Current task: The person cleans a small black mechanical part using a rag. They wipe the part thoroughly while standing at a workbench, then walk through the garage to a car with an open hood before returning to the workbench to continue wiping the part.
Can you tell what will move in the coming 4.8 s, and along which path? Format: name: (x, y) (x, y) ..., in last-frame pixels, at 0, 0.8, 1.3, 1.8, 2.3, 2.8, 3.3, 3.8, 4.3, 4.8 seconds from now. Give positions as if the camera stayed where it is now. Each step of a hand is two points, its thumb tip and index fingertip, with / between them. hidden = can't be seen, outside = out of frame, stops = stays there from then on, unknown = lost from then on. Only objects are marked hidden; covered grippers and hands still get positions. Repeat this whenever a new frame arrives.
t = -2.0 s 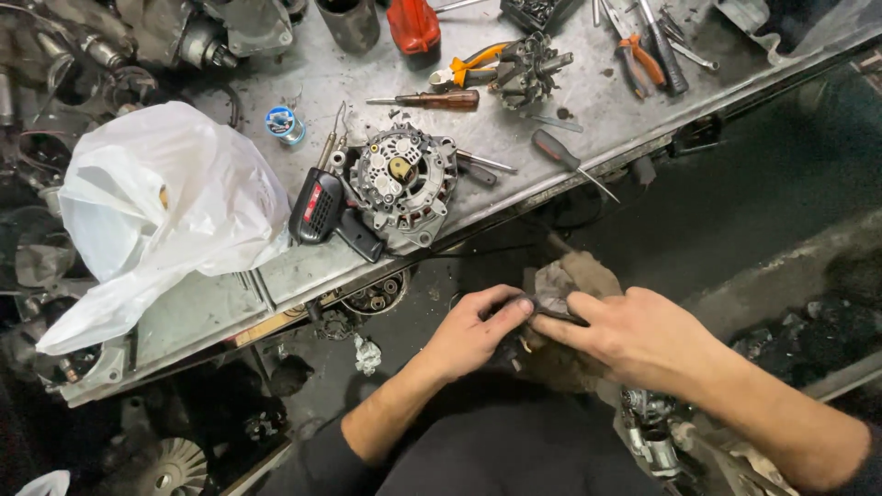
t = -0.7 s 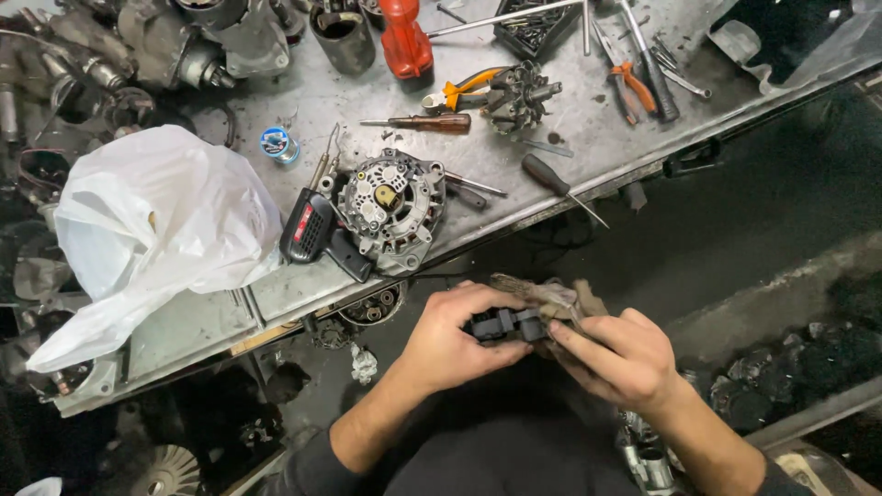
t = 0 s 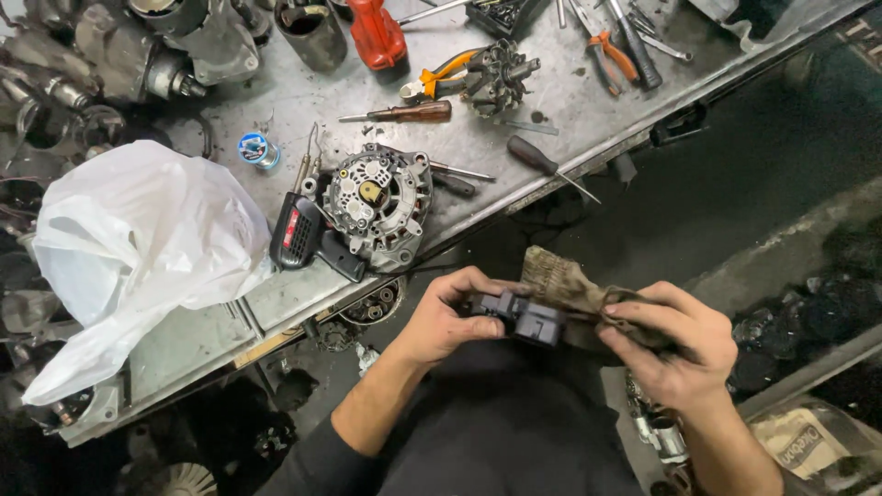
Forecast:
small black plastic voltage regulator: (518, 316) (496, 309) (478, 299) (477, 309) (487, 300) (491, 313) (494, 309) (500, 329) (510, 329) (470, 310)
dirty brown rag: (582, 299) (543, 322) (544, 320) (529, 303) (535, 305) (544, 308) (527, 319) (544, 315) (562, 300) (517, 306)
left hand: (503, 331)/(499, 298) (474, 315)/(477, 295) (463, 293)/(484, 299) (435, 289)/(480, 330) (492, 323)/(489, 338) (506, 349)/(514, 311) (510, 346)/(511, 325) (510, 366)/(515, 320) (518, 369)/(524, 357) (487, 338)/(486, 302)
right hand: (602, 326)/(614, 302) (523, 345)/(525, 294) (569, 314)/(571, 294) (539, 309)/(540, 275) (518, 303)/(521, 286) (516, 304)/(529, 280) (517, 304)/(522, 294) (531, 317)/(545, 313) (557, 339)/(533, 319) (496, 305)/(493, 288)

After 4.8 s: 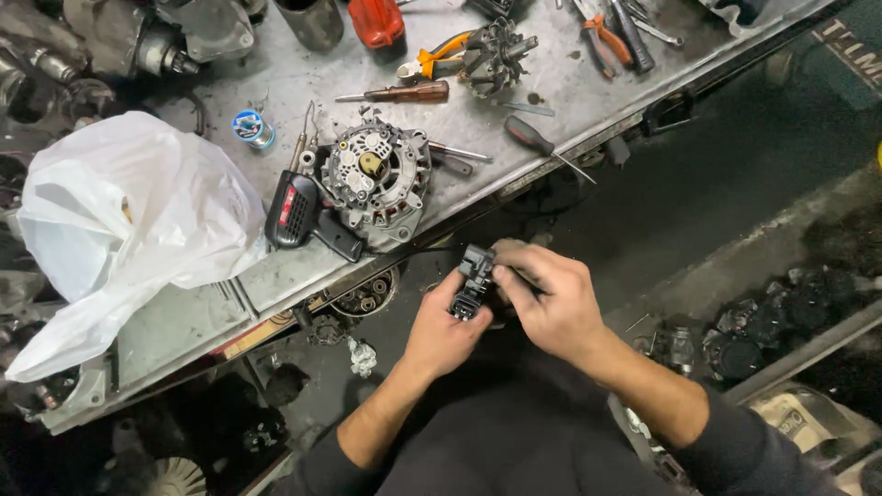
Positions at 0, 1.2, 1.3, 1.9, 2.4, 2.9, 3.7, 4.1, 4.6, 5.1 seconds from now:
small black plastic voltage regulator: (471, 282) (478, 275) (474, 276) (464, 274) (451, 270) (464, 268) (481, 276) stops
dirty brown rag: (521, 273) (511, 240) (495, 243) (498, 275) (582, 234) (539, 250) (528, 265) (529, 276) (537, 247) (533, 250)
left hand: (489, 310)/(488, 275) (490, 314)/(491, 312) (487, 314)/(494, 306) (484, 308)/(483, 294) (460, 314)/(480, 300) (477, 308)/(470, 321) (499, 319)/(495, 313) (499, 320)/(491, 319) (507, 307)/(508, 294) (506, 311)/(496, 282)
right hand: (500, 272)/(497, 256) (509, 287)/(494, 268) (512, 288)/(491, 268) (509, 291)/(490, 259) (636, 225)/(618, 191) (506, 288)/(491, 267) (500, 283)/(506, 251) (507, 284)/(512, 269) (512, 309)/(489, 284) (507, 309)/(500, 290)

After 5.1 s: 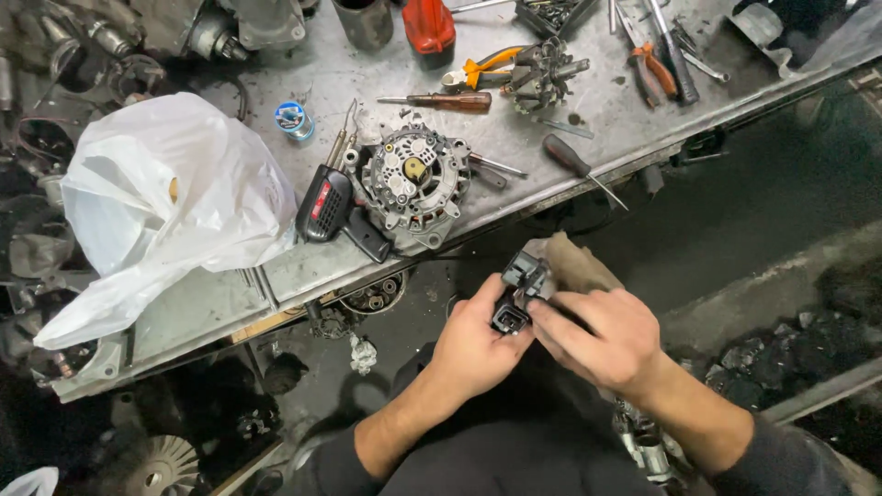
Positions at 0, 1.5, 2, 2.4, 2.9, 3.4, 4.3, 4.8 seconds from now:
small black plastic voltage regulator: (517, 292) (481, 291) (494, 293) (502, 304) (503, 309) (504, 302) (512, 306) (505, 304)
dirty brown rag: (573, 270) (553, 292) (553, 301) (553, 299) (565, 298) (584, 280) (582, 269) (587, 260)
left hand: (536, 327)/(527, 296) (451, 286)/(505, 305) (471, 290)/(514, 290) (479, 312)/(511, 303) (477, 307)/(523, 296) (482, 307)/(512, 295) (494, 308)/(515, 303) (490, 300)/(507, 295)
right hand: (540, 325)/(537, 305) (565, 310)/(564, 289) (541, 326)/(544, 309) (528, 317)/(534, 301) (558, 314)/(565, 302) (541, 335)/(528, 297) (558, 316)/(537, 291) (563, 309)/(534, 280)

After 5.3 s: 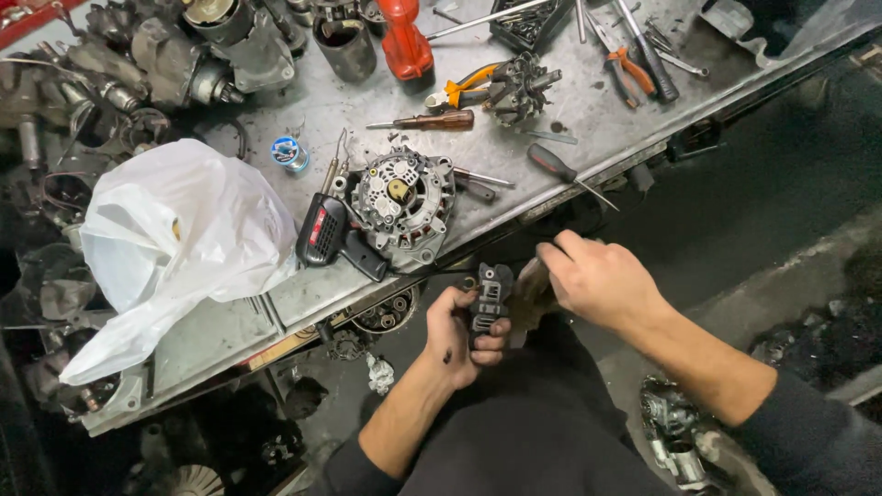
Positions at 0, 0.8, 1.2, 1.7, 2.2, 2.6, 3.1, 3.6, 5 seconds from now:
small black plastic voltage regulator: (489, 298) (490, 292) (492, 291) (501, 302) (497, 290) (495, 284) (489, 292) (501, 295) (521, 291)
dirty brown rag: (540, 280) (539, 243) (512, 256) (536, 267) (532, 275) (539, 276) (542, 263) (553, 281) (528, 261)
left hand: (470, 293)/(493, 303) (478, 298)/(496, 279) (477, 292)/(496, 286) (492, 310)/(511, 285) (497, 316)/(498, 265) (493, 308)/(497, 272) (493, 316)/(474, 262) (500, 318)/(481, 263) (519, 318)/(503, 274)
right hand: (552, 278)/(540, 253) (523, 276)/(511, 258) (507, 264)/(508, 250) (519, 281)/(520, 264) (526, 267)/(533, 269) (526, 259)/(534, 264) (554, 261)/(549, 250) (551, 270)/(553, 259) (544, 300)/(545, 270)

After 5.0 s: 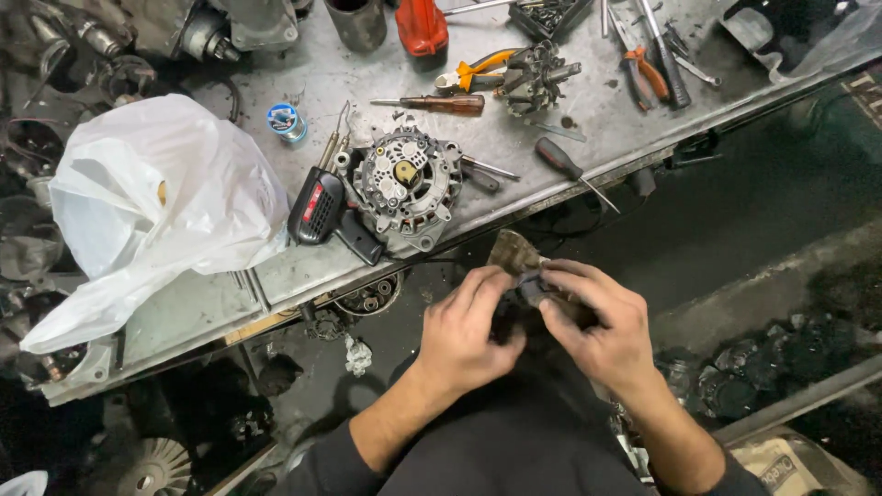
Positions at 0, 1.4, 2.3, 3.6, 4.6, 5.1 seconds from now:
small black plastic voltage regulator: (522, 295) (458, 297) (504, 317) (524, 346) (522, 379) (502, 339)
dirty brown rag: (531, 265) (601, 325) (560, 289) (548, 290) (585, 344) (574, 310)
left hand: (517, 322)/(507, 277) (462, 307)/(449, 283) (501, 348)/(508, 290) (522, 343)/(540, 321) (522, 360)/(549, 355) (495, 334)/(519, 317)
right hand: (544, 305)/(548, 275) (665, 360)/(636, 332) (547, 328)/(555, 301) (546, 356)/(548, 329) (648, 430)/(590, 384) (552, 378)/(527, 335)

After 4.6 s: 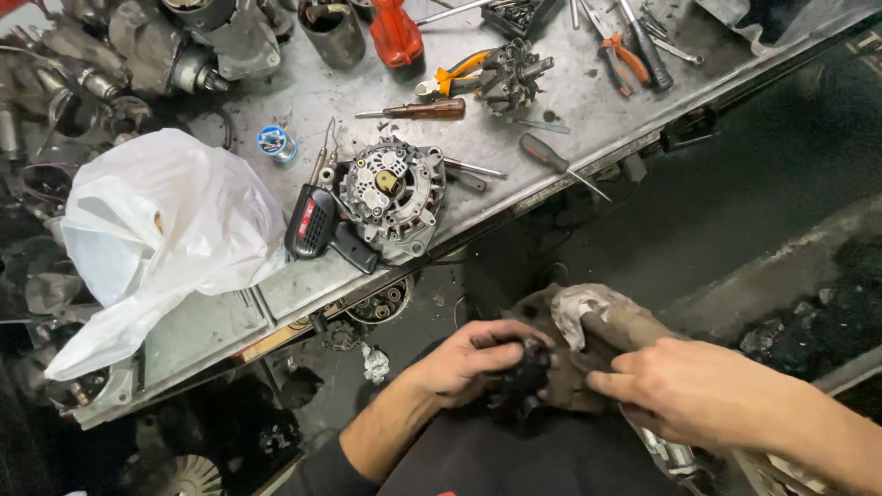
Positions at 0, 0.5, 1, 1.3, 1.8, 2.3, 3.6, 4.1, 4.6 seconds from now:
small black plastic voltage regulator: (521, 375) (497, 336) (510, 383) (515, 390) (529, 401) (525, 381) (500, 338) (493, 334) (492, 344)
dirty brown rag: (586, 335) (564, 302) (538, 303) (543, 302) (563, 312) (573, 307) (545, 292) (552, 293) (547, 288)
left hand: (519, 355)/(548, 348) (488, 331)/(513, 313) (502, 361)/(512, 340) (506, 368)/(518, 347) (521, 375)/(528, 357) (510, 360)/(522, 330) (489, 300)/(516, 295) (486, 300)/(505, 294) (498, 301)/(508, 307)
right hand: (655, 419)/(593, 375) (548, 371)/(518, 330) (555, 398)/(512, 379) (565, 379)/(524, 355) (594, 404)/(547, 383) (590, 374)/(556, 340) (560, 372)/(509, 339) (554, 362)/(511, 323) (559, 349)/(515, 320)

